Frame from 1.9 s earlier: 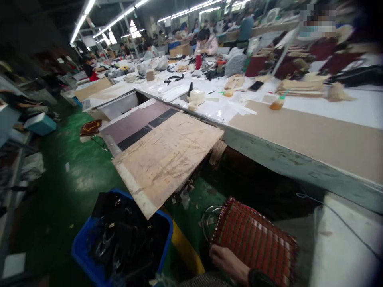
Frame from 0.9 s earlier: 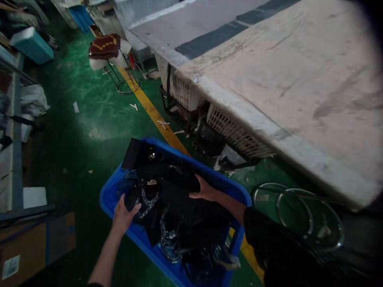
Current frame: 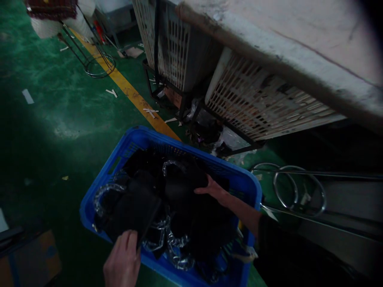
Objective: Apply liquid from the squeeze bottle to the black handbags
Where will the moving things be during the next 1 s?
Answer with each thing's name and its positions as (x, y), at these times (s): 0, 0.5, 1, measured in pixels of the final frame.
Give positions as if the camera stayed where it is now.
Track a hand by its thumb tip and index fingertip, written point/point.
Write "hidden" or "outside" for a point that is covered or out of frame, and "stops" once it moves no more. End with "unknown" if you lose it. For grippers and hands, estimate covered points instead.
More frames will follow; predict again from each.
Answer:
black handbag with wrapped handles: (132, 210) (146, 222) (145, 199)
large bunch of black handbags: (186, 203) (183, 195) (178, 203)
left hand: (133, 243)/(136, 234) (131, 215)/(117, 206) (137, 198)/(130, 195)
right hand: (194, 190)/(200, 173) (191, 195)/(190, 178) (199, 199)/(190, 188)

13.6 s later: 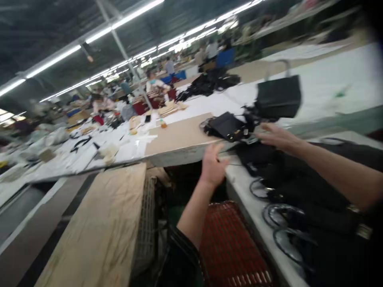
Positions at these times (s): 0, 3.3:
left hand: (226, 180)/(224, 165) outside
right hand: (254, 130)/(256, 131) outside

